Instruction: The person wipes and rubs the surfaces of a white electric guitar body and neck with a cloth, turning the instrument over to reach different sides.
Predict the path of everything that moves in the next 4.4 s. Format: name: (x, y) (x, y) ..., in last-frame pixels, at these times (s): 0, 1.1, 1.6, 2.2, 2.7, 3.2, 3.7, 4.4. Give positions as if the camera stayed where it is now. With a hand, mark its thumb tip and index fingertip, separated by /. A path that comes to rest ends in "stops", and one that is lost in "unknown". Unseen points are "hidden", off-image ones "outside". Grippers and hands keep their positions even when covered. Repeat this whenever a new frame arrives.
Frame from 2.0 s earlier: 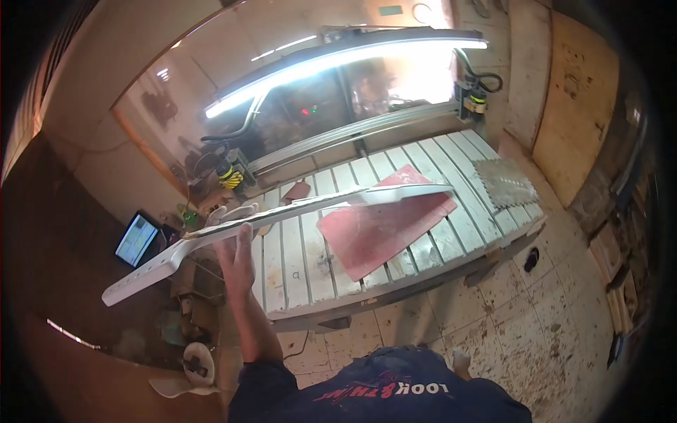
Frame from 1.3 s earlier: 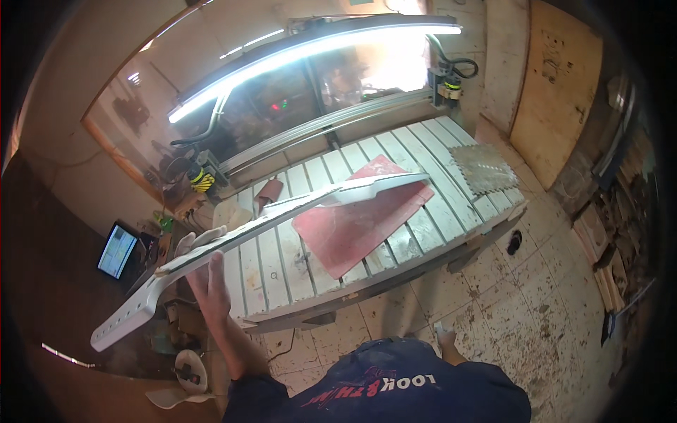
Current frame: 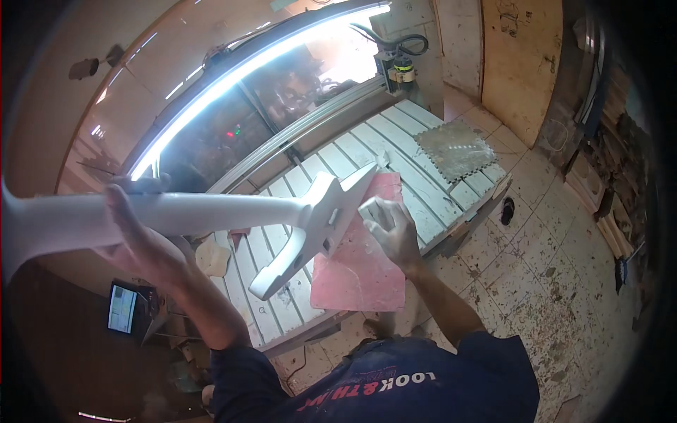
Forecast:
white electric guitar: (286, 213) (222, 211) (211, 209) (205, 205) (224, 185) (278, 190) (297, 199) (293, 206)
white sanding block: (377, 213) (317, 195) (308, 192) (300, 195) (322, 171) (363, 187) (386, 168) (388, 167)
left hand: (108, 192)/(96, 204) (212, 217)/(205, 210) (203, 216)/(200, 211) (189, 218)/(187, 213) (185, 213)/(182, 209) (185, 227)/(179, 226) (215, 210)/(214, 214) (231, 212)/(228, 214)
right hand: (371, 223)/(379, 200) (315, 203)/(306, 186) (308, 202)/(303, 188) (300, 204)/(293, 190) (318, 171)/(319, 164) (358, 187)/(363, 181) (381, 171)/(382, 164) (384, 169)/(383, 166)

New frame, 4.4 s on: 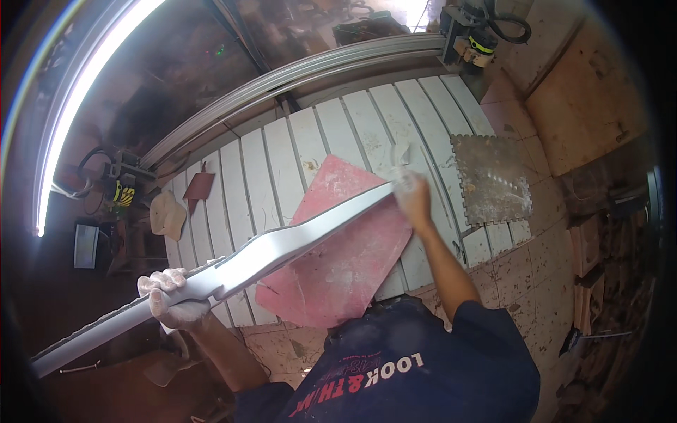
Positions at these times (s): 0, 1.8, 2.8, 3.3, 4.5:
white electric guitar: (243, 264) (249, 264) (242, 289) (246, 294) (250, 287)
white sanding block: (402, 180) (416, 176) (376, 205) (376, 205) (355, 218)
left hand: (153, 291)/(152, 286) (159, 293)/(158, 286) (169, 314)/(171, 308) (178, 324)/(175, 314) (173, 331)/(172, 318)
right hand: (395, 182)/(395, 174) (406, 178)/(411, 169) (366, 210)/(368, 196) (370, 205)/(373, 202) (362, 212)/(367, 200)

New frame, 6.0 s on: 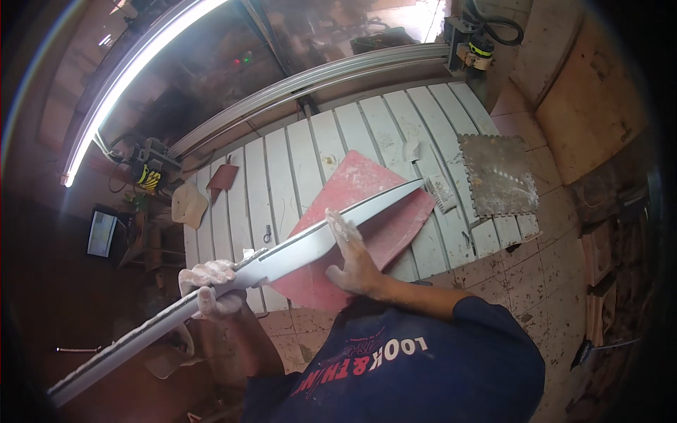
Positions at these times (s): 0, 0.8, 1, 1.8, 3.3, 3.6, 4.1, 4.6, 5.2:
white electric guitar: (270, 264) (269, 256) (270, 253) (271, 267) (270, 275) (270, 283) (269, 281) (274, 265) (252, 247)
left hand: (202, 290)/(203, 280) (189, 277)/(192, 265) (189, 274)/(193, 262) (178, 316)/(184, 294) (178, 324)/(188, 302) (182, 328)/(191, 311) (187, 327)/(195, 316) (165, 306)/(181, 292) (183, 277)/(178, 262)
right hand: (337, 262)/(332, 216) (382, 217)/(390, 183) (398, 209)/(407, 179) (336, 266)/(345, 236) (306, 244)/(301, 238) (333, 244)/(330, 235) (379, 235)/(391, 238) (387, 230)/(393, 230) (353, 248)/(349, 237)

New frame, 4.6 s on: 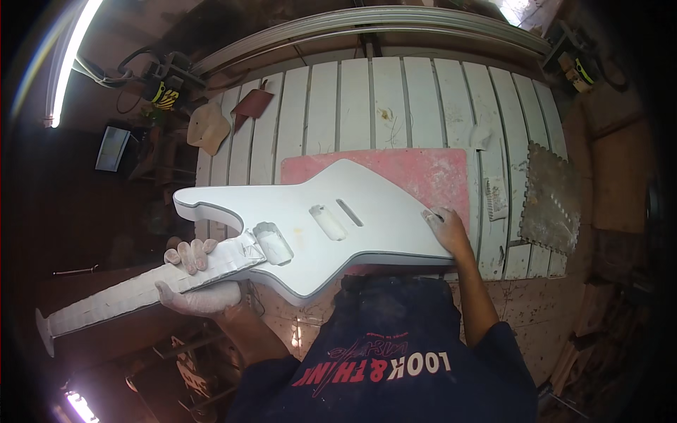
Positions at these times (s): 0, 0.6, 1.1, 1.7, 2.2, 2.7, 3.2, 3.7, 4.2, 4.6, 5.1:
white electric guitar: (294, 235) (274, 227) (283, 217) (288, 162) (286, 150) (292, 143) (328, 83) (420, 11) (431, 4) (386, 52) (326, 88)
left hand: (156, 284)/(176, 263) (176, 272)/(172, 241) (201, 239)/(177, 210) (301, 175)/(251, 143) (258, 127)/(232, 112) (279, 135)/(254, 116) (320, 112)/(310, 84) (423, 140)/(415, 97) (453, 171)/(425, 128) (407, 161)/(381, 125) (327, 154)/(317, 133)
right hand: (426, 214)/(432, 214) (397, 248)/(392, 225) (365, 278)/(375, 224) (353, 206)/(365, 168) (353, 192)/(368, 156) (369, 191)/(384, 159) (421, 189)/(426, 158) (451, 163)/(451, 144) (459, 158)/(455, 143) (456, 164)/(450, 149) (448, 167)/(444, 155)

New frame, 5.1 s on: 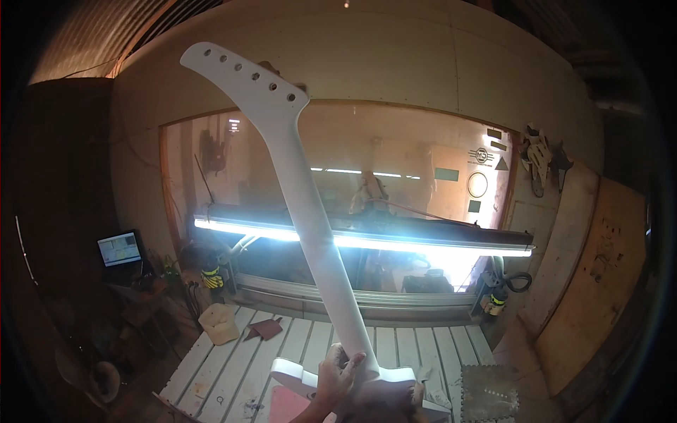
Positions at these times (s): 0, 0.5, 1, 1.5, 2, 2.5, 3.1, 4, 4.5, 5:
white electric guitar: (352, 333) (338, 360) (335, 377) (342, 389) (353, 389) (357, 394) (324, 374) (336, 420) (317, 422) (273, 419)
small white sanding cloth: (425, 374) (425, 374) (425, 374) (425, 374) (425, 374) (441, 377) (480, 381) hidden hidden hidden
left hand: (361, 355)/(353, 349) (297, 332)/(301, 324) (191, 246)/(239, 242) (152, 279)/(189, 277) (137, 298)/(187, 308) (130, 340)/(190, 340) (308, 284)/(350, 273) (414, 317)/(505, 298) (439, 319)/(503, 327) (340, 335)/(465, 333)
right hand: (405, 378)/(401, 377) (402, 390)/(401, 388) (391, 395)/(398, 385) (440, 413)/(445, 413) (432, 381)/(435, 378) (443, 378)/(445, 379) (470, 381)/(472, 378) unknown

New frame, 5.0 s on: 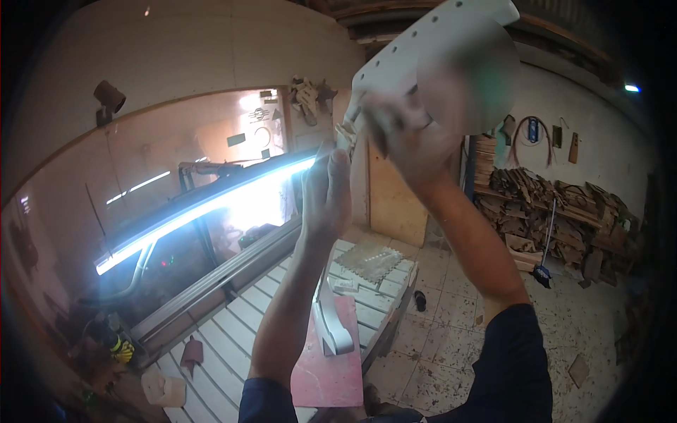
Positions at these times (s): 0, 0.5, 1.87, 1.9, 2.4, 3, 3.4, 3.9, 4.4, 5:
white electric guitar: (324, 273) (336, 249) (301, 242) (303, 244) (302, 253) (314, 266) (308, 266) (293, 272) (302, 273) (303, 281)
small white sanding cloth: (386, 114) (356, 122) (305, 270) (306, 274) (301, 284) (320, 295) (327, 295) (325, 297) (323, 299) (324, 306)
left hand: (337, 149)/(352, 155) (257, 172)/(331, 153) (298, 176)/(284, 172) (299, 176)/(285, 173) (298, 175)/(283, 182) (317, 188)/(307, 200) (310, 190)/(308, 206) (295, 194)/(291, 202) (304, 186)/(308, 192) (317, 181)/(322, 196)
right hand: (401, 75)/(432, 88) (323, 125)/(362, 125) (283, 266)/(295, 245) (289, 274)/(300, 253) (294, 297)/(307, 270) (313, 301)/(326, 286) (313, 302)/(327, 283) (311, 299)/(325, 282) (311, 304)/(327, 292) (313, 305)/(331, 286)

